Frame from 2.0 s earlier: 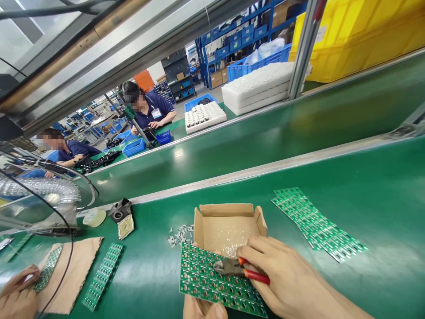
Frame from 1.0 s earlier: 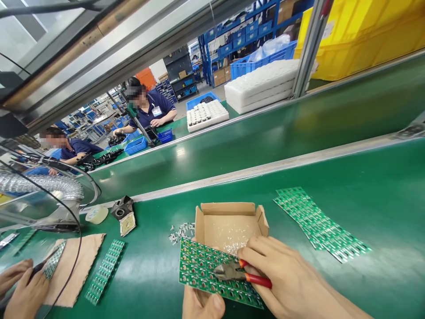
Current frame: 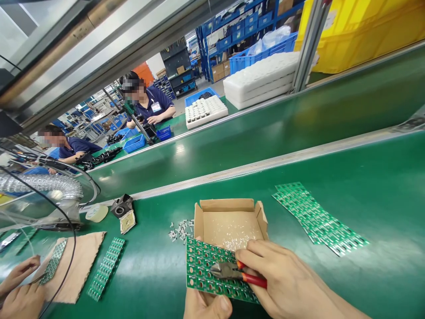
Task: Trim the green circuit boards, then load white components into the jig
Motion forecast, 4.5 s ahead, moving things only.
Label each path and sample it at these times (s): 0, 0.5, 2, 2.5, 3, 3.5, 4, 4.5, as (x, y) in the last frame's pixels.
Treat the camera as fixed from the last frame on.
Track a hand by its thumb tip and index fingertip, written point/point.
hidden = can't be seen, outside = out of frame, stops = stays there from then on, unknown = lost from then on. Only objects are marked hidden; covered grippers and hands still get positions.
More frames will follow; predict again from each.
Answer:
red-handled cutting pliers: (237, 271) (236, 270) (236, 263) (250, 246) (248, 247) (235, 277) (236, 280) (237, 276)
left hand: (220, 298)/(207, 249) (219, 295)/(206, 249) (29, 276)/(32, 267) (37, 270)/(47, 270) unknown
right hand: (253, 270)/(248, 278) (250, 268)/(246, 277) (249, 261)/(242, 266) (254, 250)/(248, 252) (250, 254)/(230, 241) (249, 277)/(236, 276) (252, 275)/(243, 283) (251, 276)/(235, 274)

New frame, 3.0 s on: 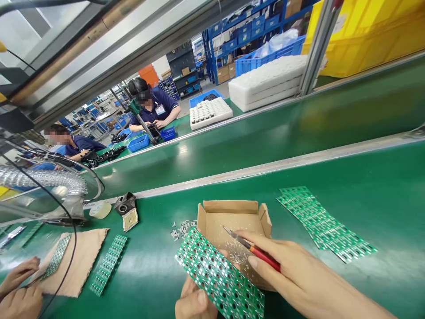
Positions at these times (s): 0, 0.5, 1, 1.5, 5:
red-handled cutting pliers: (252, 248) (237, 278) (239, 281) (240, 277) (240, 254)
right hand: (253, 255)/(234, 242) (252, 278)/(239, 277) (255, 276)/(246, 284) (254, 277)/(238, 275) (251, 254)/(237, 252)

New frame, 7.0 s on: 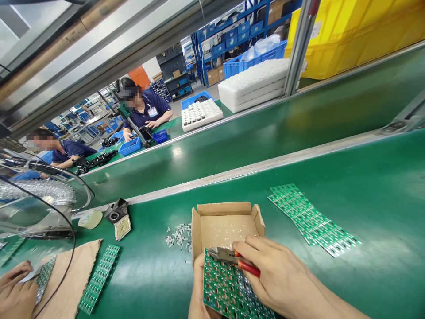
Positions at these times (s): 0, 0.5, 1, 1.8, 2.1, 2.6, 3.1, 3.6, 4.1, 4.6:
green circuit board panel: (234, 290) (228, 286) (230, 289) (230, 288) (229, 285) (229, 285) (228, 284) (227, 282) stops
red-handled cutting pliers: (234, 260) (235, 261) (234, 266) (233, 265) (234, 270) (234, 271) (233, 269) (236, 273) (235, 278) (233, 277)
left hand: (154, 267)/(171, 249) (203, 281)/(204, 255) (35, 264)/(65, 242) (16, 267)/(27, 263) (27, 267)/(22, 272) (219, 310)/(197, 247) (227, 313)/(210, 251) (226, 310)/(212, 250) (226, 311)/(208, 249) (224, 306)/(206, 248)
right hand: (247, 258)/(238, 262) (248, 261)/(241, 266) (249, 267)/(244, 275) (246, 264)/(242, 274) (247, 269)/(240, 274) (251, 273)/(243, 279) (246, 269)/(240, 275) (248, 271)/(242, 277) (251, 280)/(244, 285) (248, 278)/(242, 281)

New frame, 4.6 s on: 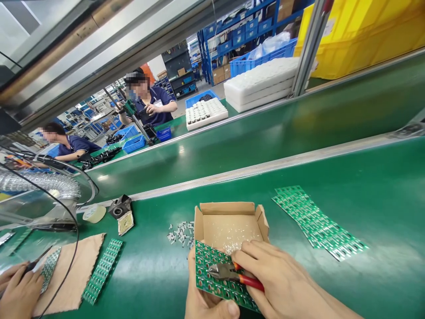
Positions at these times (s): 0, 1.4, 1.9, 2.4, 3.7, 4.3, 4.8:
green circuit board panel: (228, 277) (219, 282) (219, 282) (220, 280) (225, 281) stops
red-handled cutting pliers: (236, 275) hidden hidden (244, 275) (242, 287) (239, 283) (238, 285)
left hand: (227, 302)/(209, 246) outside/(221, 258) (218, 316)/(207, 240) (218, 309)/(207, 240) (232, 315)/(200, 238) (232, 314)/(200, 237) (217, 302)/(202, 243)

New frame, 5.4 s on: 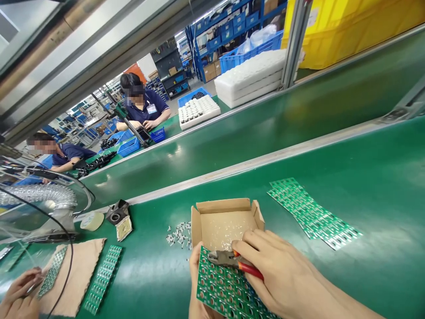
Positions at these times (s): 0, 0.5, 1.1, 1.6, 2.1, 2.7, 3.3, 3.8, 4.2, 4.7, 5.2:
green circuit board panel: (231, 290) (232, 292) (232, 290) (231, 286) (232, 287) (231, 285) (228, 284) (229, 284) (227, 282) (226, 281) (226, 279)
red-handled cutting pliers: (235, 261) (234, 265) (232, 262) (234, 268) (234, 269) (230, 268) (234, 272) (235, 275) (232, 274) (236, 279) (235, 282)
left hand: (26, 287)/(38, 274) (16, 308)/(45, 281) (17, 297)/(35, 280) (30, 295)/(54, 290) (43, 291)/(83, 273) (30, 303)/(48, 304) (122, 278)/(146, 256) (232, 313)/(197, 242) (238, 314)/(201, 239) (234, 310)/(200, 239) (237, 314)/(200, 241)
right hand: (248, 259)/(243, 266) (249, 263)/(243, 272) (246, 263)/(240, 270) (249, 268)/(240, 274) (250, 269)/(240, 276) (244, 268)/(236, 274) (248, 275)/(238, 277) (251, 276)/(245, 285) (245, 274)/(239, 281) (250, 280)/(244, 285) (254, 283)/(246, 292)

